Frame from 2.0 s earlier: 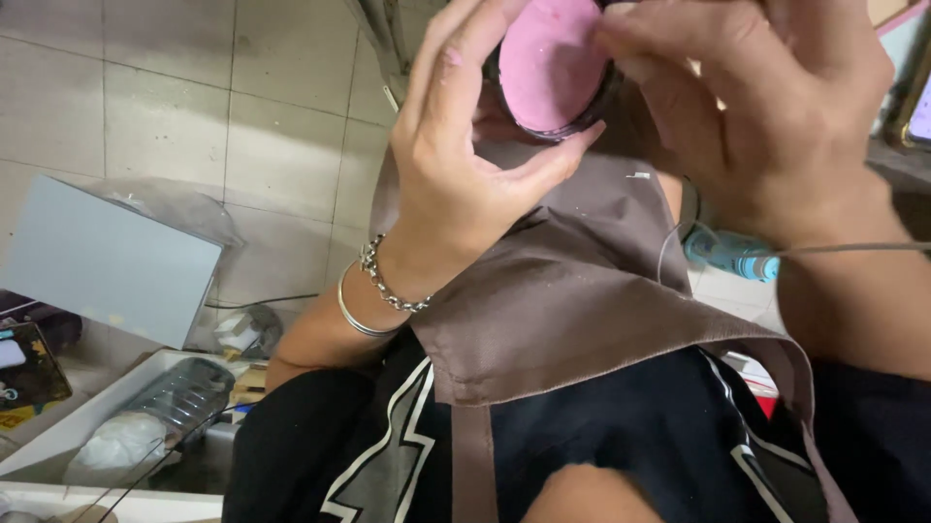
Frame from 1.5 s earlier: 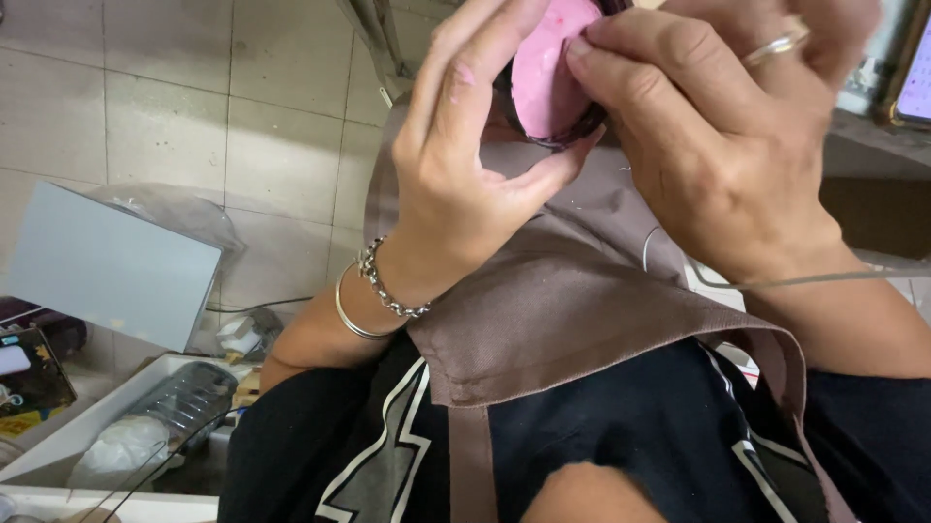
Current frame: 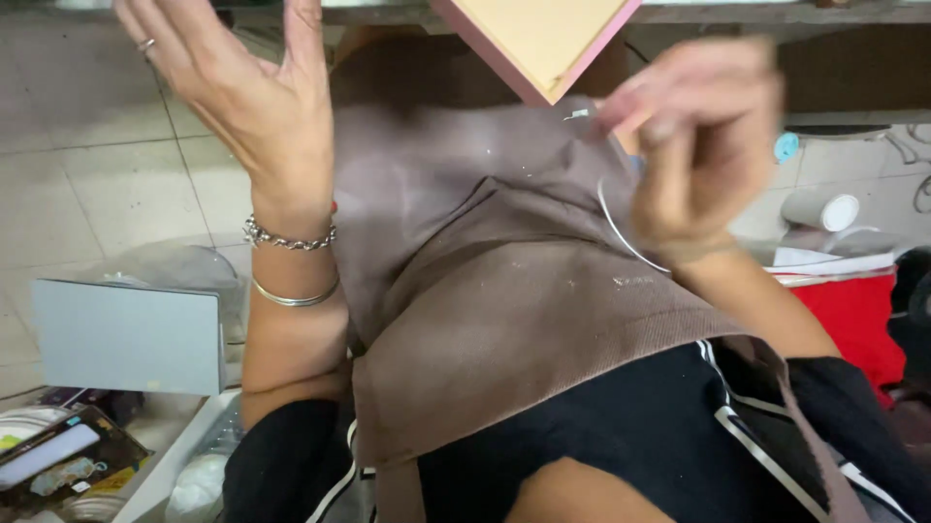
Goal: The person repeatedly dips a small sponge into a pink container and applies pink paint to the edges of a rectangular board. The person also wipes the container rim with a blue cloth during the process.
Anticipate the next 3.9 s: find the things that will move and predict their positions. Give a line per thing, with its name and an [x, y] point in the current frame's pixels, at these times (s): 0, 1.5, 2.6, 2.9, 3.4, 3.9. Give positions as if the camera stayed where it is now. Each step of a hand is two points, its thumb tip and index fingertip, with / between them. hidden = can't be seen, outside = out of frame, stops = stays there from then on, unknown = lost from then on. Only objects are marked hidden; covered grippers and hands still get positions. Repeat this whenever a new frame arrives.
tan box-shaped board with pink edges: [535, 26] [548, 31] [560, 15] [563, 13] [567, 9] [548, 19]
small yellow sponge: [608, 116] [604, 36] [560, 74] [555, 89] [552, 95] outside
left hand: outside [495, 112]/[480, 17] [487, 37]/outside [490, 33]/outside [493, 34]/outside [460, 14]/outside
right hand: [659, 102]/[619, 121] [620, 11]/[624, 18] [591, 82]/[574, 59] [583, 86]/[564, 79] [580, 90]/[560, 87] [656, 3]/[638, 9]

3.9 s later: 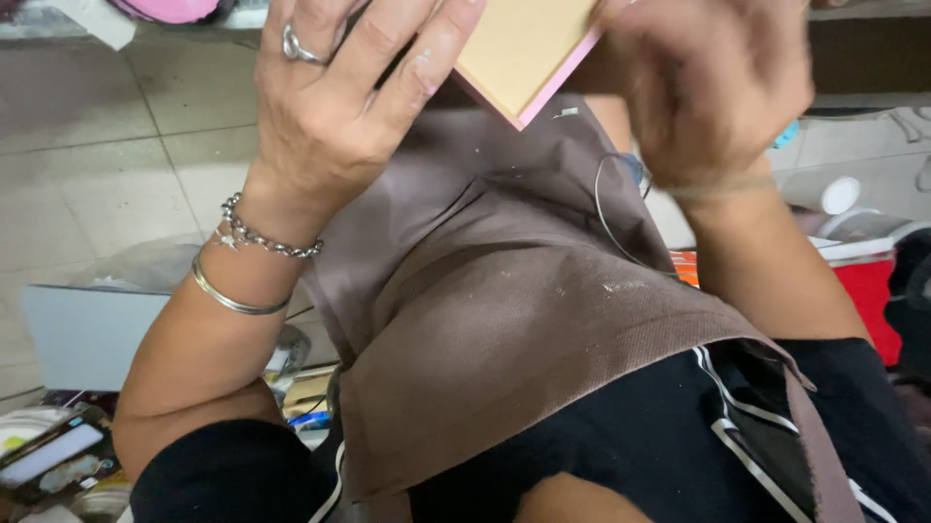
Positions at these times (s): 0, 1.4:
tan box-shaped board with pink edges: [521, 41] outside
small yellow sponge: [604, 15] [818, 37]
left hand: [423, 40]/outside [626, 28]/outside
right hand: [639, 19]/[621, 25] [839, 44]/[851, 32]

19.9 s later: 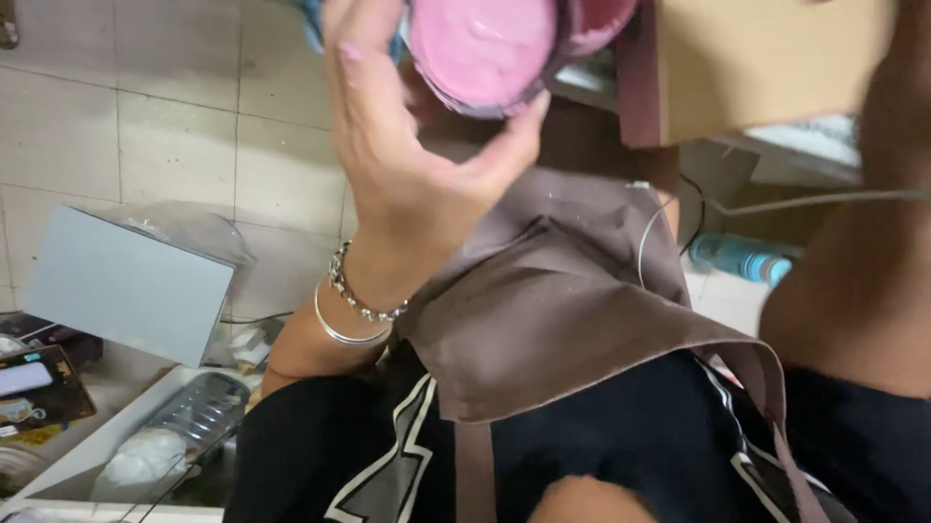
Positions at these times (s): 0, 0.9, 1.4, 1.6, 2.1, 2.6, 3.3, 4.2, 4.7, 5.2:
round dark lid of pink paint: [483, 41] [651, 171] [572, 126] [559, 69] outside stops
tan box-shaped board with pink edges: [756, 61] [756, 61] [756, 61] [756, 61] [756, 61] [756, 61] [755, 35] [723, 44] stops
small yellow sponge: hidden [690, 191] [887, 162] outside outside outside [928, 81] [913, 87] hidden hidden
left hand: [533, 89]/outside [660, 214]/[680, 141] [608, 181]/[606, 79] [601, 125]/[592, 16] [633, 36]/outside [694, 152]/[690, 29] [679, 134]/outside [654, 144]/[620, 16] [655, 140]/[621, 22] [660, 143]/[620, 30]
right hand: [877, 41]/[867, 69] [724, 199]/[698, 178] [895, 163]/[905, 177] outside outside outside outside [924, 98]/[916, 89] outside outside

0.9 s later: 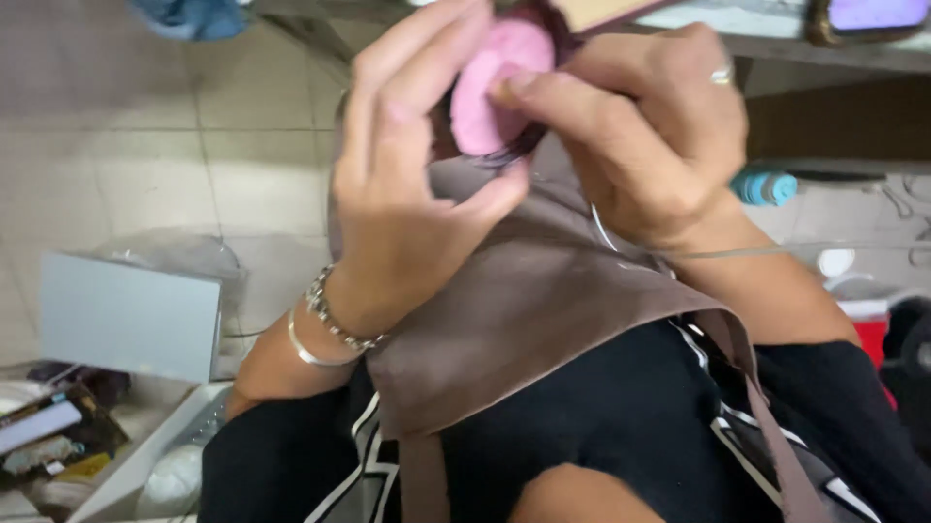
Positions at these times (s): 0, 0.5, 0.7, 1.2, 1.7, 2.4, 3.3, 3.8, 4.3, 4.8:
round dark lid of pink paint: [503, 84] [430, 55] outside outside stops
tan box-shaped board with pink edges: [604, 10] [604, 10] [604, 10] [604, 10] [604, 10] outside outside outside outside outside
small yellow sponge: [505, 90] [770, 12] outside outside outside outside outside hidden hidden hidden
left hand: [513, 130]/[470, 29] [472, 108]/outside [452, 45]/outside outside [563, 54]/outside [547, 38]/outside [534, 58]/outside [535, 54]/outside [538, 55]/outside [543, 56]/outside
right hand: [540, 90]/[513, 73] [777, 10]/[796, 26] outside outside outside outside outside outside outside outside

